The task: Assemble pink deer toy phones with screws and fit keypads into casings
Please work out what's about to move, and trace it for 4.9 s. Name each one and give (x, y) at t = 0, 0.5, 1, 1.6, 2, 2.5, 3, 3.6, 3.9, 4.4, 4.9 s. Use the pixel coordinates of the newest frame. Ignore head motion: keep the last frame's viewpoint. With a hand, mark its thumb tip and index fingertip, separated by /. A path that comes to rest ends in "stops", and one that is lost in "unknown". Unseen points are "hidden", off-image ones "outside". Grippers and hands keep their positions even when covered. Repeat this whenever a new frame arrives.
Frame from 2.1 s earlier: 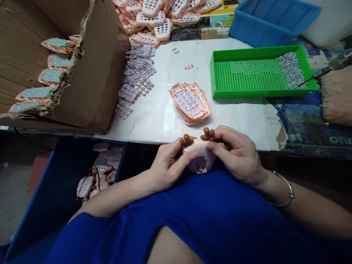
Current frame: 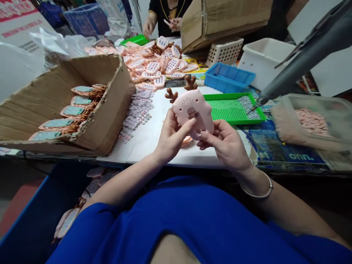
pink deer toy phone: (193, 114) (212, 121) (216, 138) (217, 142) (216, 142) (217, 142) (217, 143) (217, 144) (217, 144) stops
gray electric screwdriver: (305, 57) (305, 57) (319, 31) (248, 44) (240, 53) (249, 58) (257, 75) (254, 75) (262, 68) (264, 51) (260, 54)
left hand: (200, 120)/(187, 110) (208, 98)/(211, 109) (225, 126)/(219, 125) (227, 129)/(219, 130) (225, 128)/(218, 129) (222, 131)/(216, 129) (223, 131)/(215, 128) stops
right hand: (200, 134)/(207, 130) (237, 130)/(226, 144) (278, 72)/(282, 64) (220, 64)/(227, 61) (215, 71)/(222, 72) (237, 59)/(245, 52) (248, 86)/(258, 75) (233, 98)/(242, 90) (236, 99)/(243, 92) (236, 68)/(244, 65) (230, 74)/(239, 70)

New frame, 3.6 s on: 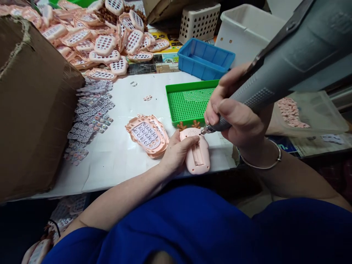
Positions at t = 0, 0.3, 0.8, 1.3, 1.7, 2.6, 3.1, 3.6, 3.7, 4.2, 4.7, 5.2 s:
pink deer toy phone: (196, 151) (196, 152) (198, 149) (197, 147) (197, 149) (197, 150) (198, 150) (200, 148) (200, 146) (201, 143) stops
gray electric screwdriver: hidden hidden (265, 6) (254, 16) outside hidden hidden (262, 12) (260, 16) outside hidden hidden
left hand: (202, 136)/(193, 129) (203, 136)/(194, 130) (202, 139)/(194, 130) (203, 139)/(195, 130) (203, 142)/(195, 130) (203, 143)/(196, 134) (207, 142)/(201, 133) (212, 146)/(205, 134) (209, 144)/(203, 131) (209, 145)/(204, 130) (202, 133)/(199, 125) (200, 134)/(200, 126)
right hand: (212, 103)/(224, 85) (216, 106)/(226, 89) (213, 43)/(224, 39) (206, 54)/(217, 47) (221, 32)/(231, 31) (197, 114)/(211, 97) (239, 57)/(248, 33) (212, 51)/(223, 46) (209, 53)/(220, 49) (224, 35)/(236, 32) unknown

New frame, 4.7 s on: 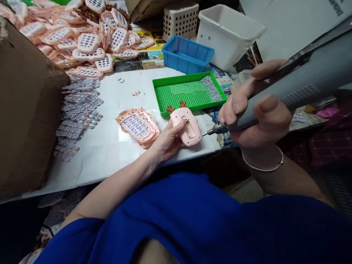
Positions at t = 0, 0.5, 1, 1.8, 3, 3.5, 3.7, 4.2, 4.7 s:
pink deer toy phone: (186, 127) (186, 127) (187, 127) (186, 124) (184, 125) (186, 127) (189, 128) (146, 133) (124, 155)
gray electric screwdriver: (300, 87) (292, 84) (298, 20) (226, 21) (257, 88) (285, 51) (298, 44) outside outside
left hand: (188, 119)/(186, 113) (186, 120)/(186, 114) (188, 121)/(186, 114) (194, 127)/(189, 117) (191, 127)/(189, 116) (194, 127)/(190, 118) (196, 133)/(189, 127) (141, 124)/(151, 124) (109, 149)/(136, 145)
right hand: (261, 93)/(260, 75) (229, 116)/(236, 99) (233, 66)/(231, 47) (190, 46)/(197, 43) (200, 123)/(209, 98) (225, 101)/(217, 77) (260, 71)/(243, 48) (171, 135)/(170, 113) (116, 148)/(124, 109)

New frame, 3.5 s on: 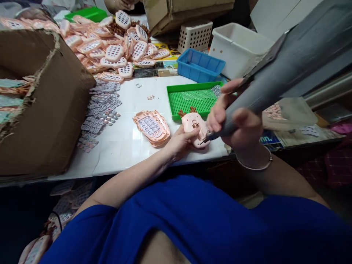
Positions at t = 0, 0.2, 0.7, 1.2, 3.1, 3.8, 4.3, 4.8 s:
pink deer toy phone: (196, 131) (199, 132) (162, 131) (141, 149) hidden hidden hidden hidden
gray electric screwdriver: (286, 73) (299, 68) (250, 100) stops
pink back casing with antlers: hidden hidden hidden (28, 79) (28, 79) (28, 79) (17, 76) (50, 85)
left hand: (203, 131)/(200, 123) (205, 136)/(199, 130) (159, 124)/(167, 124) (130, 142)/(151, 142) (48, 209)/(41, 208) (131, 127)/(138, 129) (119, 93)/(125, 100) (123, 96)/(124, 102)
right hand: (237, 107)/(231, 89) (267, 86)/(254, 66) (185, 134)/(185, 116) (137, 141)/(145, 110) (141, 122)/(145, 119) (8, 74)/(6, 74) outside/(24, 75) unknown

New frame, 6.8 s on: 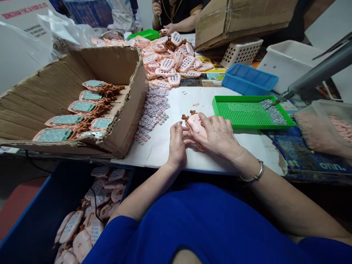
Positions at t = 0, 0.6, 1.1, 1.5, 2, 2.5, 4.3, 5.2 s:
pink back casing with antlers: (197, 127) (209, 131) (230, 142) (249, 149) (256, 147) (255, 150) (229, 142) (196, 179)
pink front casing with keypad: (194, 133) (204, 135) hidden hidden hidden hidden hidden hidden
left hand: (178, 121)/(182, 124) (208, 134)/(210, 121) (224, 148)/(222, 132) (235, 150)/(237, 136) (238, 148)/(245, 135) (240, 149)/(236, 137) (246, 163)/(241, 133) (225, 175)/(213, 155)
right hand: (190, 132)/(198, 115) (205, 148)/(206, 114) (229, 153)/(234, 122) (252, 139)/(236, 136) (251, 139)/(241, 135) (250, 137)/(239, 136) unknown

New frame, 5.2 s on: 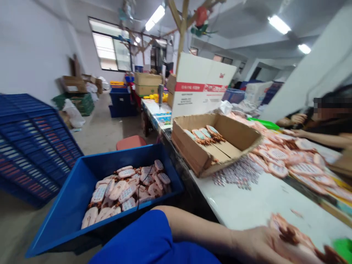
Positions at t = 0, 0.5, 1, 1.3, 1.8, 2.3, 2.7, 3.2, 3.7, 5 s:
pink back casing with antlers: (300, 255) outside outside outside outside outside outside outside outside outside

